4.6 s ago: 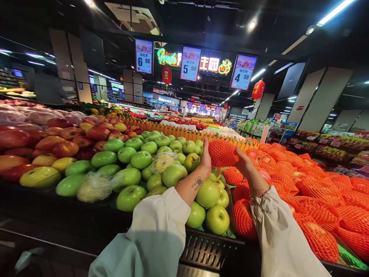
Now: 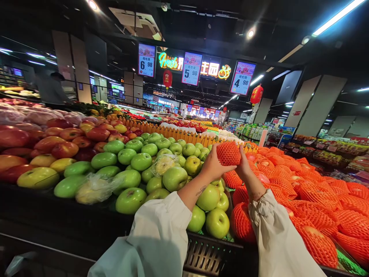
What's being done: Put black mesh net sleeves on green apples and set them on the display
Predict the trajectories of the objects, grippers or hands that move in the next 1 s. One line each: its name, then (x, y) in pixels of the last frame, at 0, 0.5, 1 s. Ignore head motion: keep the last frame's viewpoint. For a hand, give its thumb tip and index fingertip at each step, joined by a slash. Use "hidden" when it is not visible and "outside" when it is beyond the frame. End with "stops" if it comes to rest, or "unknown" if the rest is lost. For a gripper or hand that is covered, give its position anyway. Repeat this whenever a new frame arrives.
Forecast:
apple in orange foam net: (229, 153) (227, 157) (272, 145)
left hand: (237, 167)/(223, 146) (228, 172)/(220, 150) (226, 180)/(219, 170)
right hand: (241, 144)/(225, 149) (220, 158)/(224, 151) (262, 145)/(281, 145)

